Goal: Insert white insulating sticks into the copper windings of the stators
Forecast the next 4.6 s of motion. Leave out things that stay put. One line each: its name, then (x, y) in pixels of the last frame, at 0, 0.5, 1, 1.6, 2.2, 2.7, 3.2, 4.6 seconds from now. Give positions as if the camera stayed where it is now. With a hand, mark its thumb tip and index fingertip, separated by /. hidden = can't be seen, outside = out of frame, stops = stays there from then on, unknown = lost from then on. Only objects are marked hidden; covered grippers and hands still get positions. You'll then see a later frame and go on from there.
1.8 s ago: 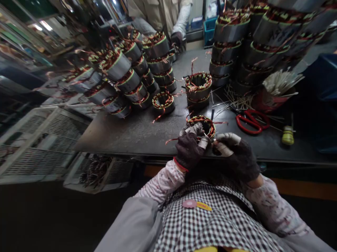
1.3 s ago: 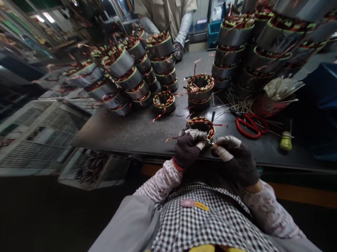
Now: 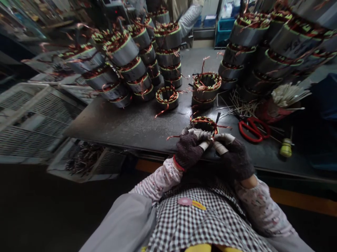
copper-wound stator: (204, 130) (203, 130) (204, 131) (210, 134) (208, 136) (209, 129) stops
white insulating stick: (211, 140) (212, 139) (211, 144) (225, 137) (241, 131) (227, 115) (226, 115) hidden
white insulating stick: hidden hidden hidden hidden hidden hidden (218, 131) (223, 139)
left hand: (208, 140)/(210, 139) (209, 141)/(212, 139) (209, 143)/(210, 139) (198, 146)/(200, 137) (197, 147)/(208, 145) (208, 138)/(212, 133) (210, 135)/(213, 130) (217, 137)/(218, 135)
right hand: (211, 143)/(211, 141) (212, 141)/(209, 138) (216, 148)/(216, 150) (222, 142)/(230, 134) (274, 117)/(280, 119) unknown

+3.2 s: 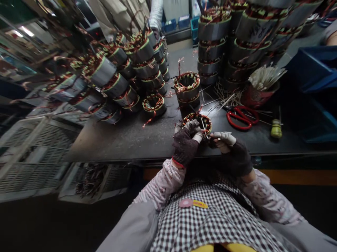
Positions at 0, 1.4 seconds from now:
white insulating stick: (204, 127) (208, 134)
right hand: (212, 141)/(209, 138) (207, 134)/(205, 136)

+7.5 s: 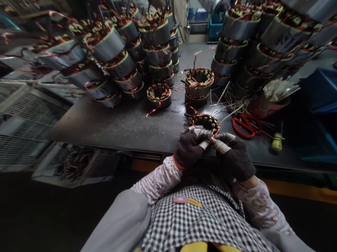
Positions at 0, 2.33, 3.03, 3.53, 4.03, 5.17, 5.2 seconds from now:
copper-wound stator: (205, 128) (206, 132) (206, 134) (204, 133) (206, 133) (201, 65) (201, 65)
red-handled scissors: (244, 124) (238, 125) (239, 134) (241, 143) (241, 141) (231, 126) (231, 127)
white insulating stick: (213, 139) (228, 129) (223, 133) hidden hidden hidden hidden
left hand: (209, 139)/(211, 138) (212, 141)/(212, 139) (203, 145)/(198, 131) (203, 146)/(197, 130) (208, 147)/(204, 131) (169, 71)/(162, 64) (167, 77)/(161, 72)

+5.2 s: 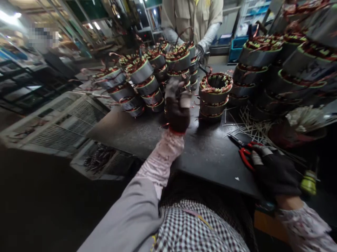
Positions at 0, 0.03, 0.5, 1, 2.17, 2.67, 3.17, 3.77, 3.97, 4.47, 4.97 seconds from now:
copper-wound stator: (171, 112) (171, 112) (186, 137) (199, 148) (205, 148) stops
red-handled scissors: (245, 150) (245, 151) (254, 156) stops
white insulating stick: hidden hidden hidden hidden (223, 176) (220, 175) (218, 176) (218, 173) (213, 159) stops
left hand: (185, 92)/(180, 85) (183, 97)/(179, 91) (188, 146)/(191, 138) (194, 149)/(201, 151) (206, 156)/(209, 150) (206, 154)/(206, 149) (206, 154)/(206, 148) (206, 154)/(205, 149) (206, 153)/(207, 148) (210, 157)/(208, 160) (211, 160)/(213, 157)
right hand: (252, 150)/(248, 144) (252, 150)/(248, 144) (223, 156)/(229, 141) (256, 138)/(252, 138) (232, 210)/(232, 202) (234, 201)/(232, 189) (230, 200)/(224, 188) (227, 196)/(222, 184) (222, 182)/(215, 173) (212, 163)/(210, 160) (213, 160)/(210, 157)

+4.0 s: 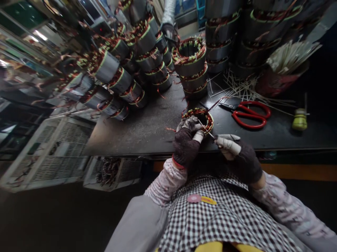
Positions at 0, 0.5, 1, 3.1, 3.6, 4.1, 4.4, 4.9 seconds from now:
copper-wound stator: (198, 122) (197, 121) (197, 122) (210, 119) stops
white insulating stick: (207, 130) (206, 131) (207, 132) (221, 98) (222, 99) hidden hidden hidden
white insulating stick: hidden hidden hidden hidden (215, 119) (216, 128) (217, 128) (219, 130)
left hand: (201, 129)/(201, 124) (205, 130)/(204, 134) (206, 133)/(208, 130) (214, 131)/(214, 129) (211, 125)/(210, 120) (214, 128)/(215, 129) stops
right hand: (222, 147)/(213, 143) (207, 134)/(206, 133) (208, 131)/(204, 130) (313, 87)/(307, 90) (229, 143)/(225, 139) (218, 131)/(217, 131) (218, 131)/(216, 129) (226, 129)/(227, 129)

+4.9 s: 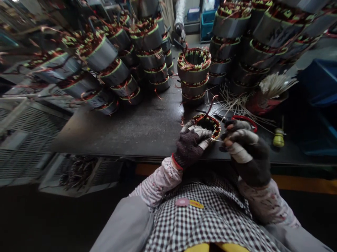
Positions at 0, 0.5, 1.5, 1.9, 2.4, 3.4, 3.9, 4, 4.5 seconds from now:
white insulating stick: (217, 141) (220, 125) (223, 105) (205, 98) (205, 99) (207, 99) (207, 100) (216, 109) hidden
white insulating stick: hidden hidden (216, 149) (215, 148) (210, 136) (211, 136) (213, 140) (215, 137) (223, 126)
left hand: (210, 138)/(211, 137) (209, 141)/(211, 139) (205, 135)/(208, 132) (201, 132)/(205, 124) (201, 133)/(205, 130) (208, 137)/(210, 135) (208, 138)/(208, 135) (210, 141)/(210, 140) (211, 138)/(210, 138)
right hand: (224, 140)/(225, 140) (213, 130)/(212, 135) (226, 171)/(222, 172) (221, 164)/(218, 159) (218, 144)/(216, 142) (211, 137)/(208, 135) (217, 135)/(220, 137) unknown

